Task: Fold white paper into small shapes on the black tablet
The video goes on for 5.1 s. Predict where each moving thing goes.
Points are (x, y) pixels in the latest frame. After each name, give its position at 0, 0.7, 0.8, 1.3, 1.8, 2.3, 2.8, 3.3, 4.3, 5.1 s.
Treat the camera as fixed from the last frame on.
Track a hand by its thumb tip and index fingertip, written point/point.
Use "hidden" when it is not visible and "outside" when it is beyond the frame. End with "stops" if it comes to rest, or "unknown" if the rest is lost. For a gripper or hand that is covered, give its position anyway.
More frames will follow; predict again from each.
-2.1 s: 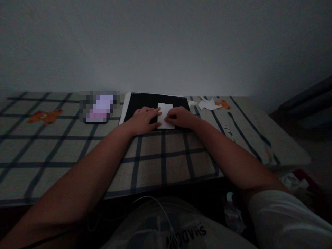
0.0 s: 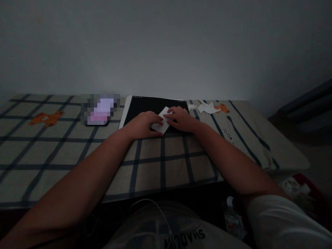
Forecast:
white sheet of paper: (162, 120) (161, 114) (161, 111) (162, 110) (162, 116) (161, 119) (163, 122) (159, 123) (163, 123) (163, 122)
left hand: (162, 135)/(164, 126) (154, 111)/(155, 115) (151, 107)/(153, 112) (149, 107)/(148, 106) (152, 119)/(156, 111) (151, 116)/(156, 112) (156, 120)/(158, 117) (156, 119)/(158, 117) (160, 127)/(161, 117) (158, 126)/(160, 119)
right hand: (168, 121)/(163, 118) (167, 118)/(165, 116) (169, 113)/(167, 114) (173, 113)/(170, 106) (174, 116)/(171, 115) (174, 121)/(167, 119) (169, 126)/(166, 122) (162, 125)/(160, 121) (164, 126)/(159, 115) (163, 125)/(157, 116)

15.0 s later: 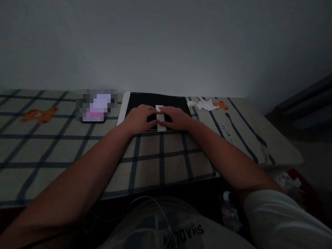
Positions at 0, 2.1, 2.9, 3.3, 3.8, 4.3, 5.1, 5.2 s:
right hand: (160, 124)/(157, 112) (163, 114)/(160, 115) (163, 116)/(160, 116) (163, 118)/(160, 116) (163, 121)/(160, 117) (167, 131)/(160, 118) (165, 118)/(165, 121) (165, 116)/(165, 120)

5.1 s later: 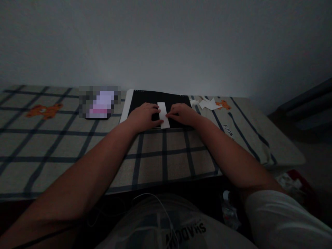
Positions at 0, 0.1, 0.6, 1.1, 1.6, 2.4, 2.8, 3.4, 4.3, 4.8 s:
right hand: (168, 116)/(167, 119) (167, 115)/(168, 118) (166, 111)/(165, 114) (167, 110)/(167, 113) (166, 106)/(167, 109) (166, 116)/(162, 112) (168, 124)/(160, 117) (168, 130)/(160, 117) (169, 112)/(164, 107) (165, 117)/(160, 109)

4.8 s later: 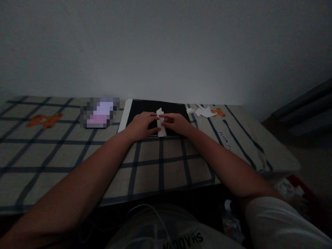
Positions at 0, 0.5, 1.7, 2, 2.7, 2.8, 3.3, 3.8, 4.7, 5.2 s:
white sheet of paper: (161, 122) (162, 113) (161, 113) (162, 112) (160, 111) (160, 112) (161, 115) (160, 125) (159, 120) (160, 116)
left hand: (160, 129)/(160, 119) (158, 112)/(159, 106) (157, 115)/(156, 110) (157, 115)/(155, 110) (155, 113)/(153, 107) (156, 116)/(154, 108) (156, 114)/(156, 114) (159, 117)/(159, 116) (158, 114)/(156, 112) (155, 116)/(151, 118)
right hand: (163, 125)/(158, 118) (165, 117)/(160, 106) (166, 115)/(168, 113) (167, 114)/(171, 113) (167, 115)/(165, 105) (167, 115)/(165, 106) (166, 114)/(166, 113) (164, 117)/(166, 118) (165, 118)/(166, 121) (167, 115)/(166, 117)

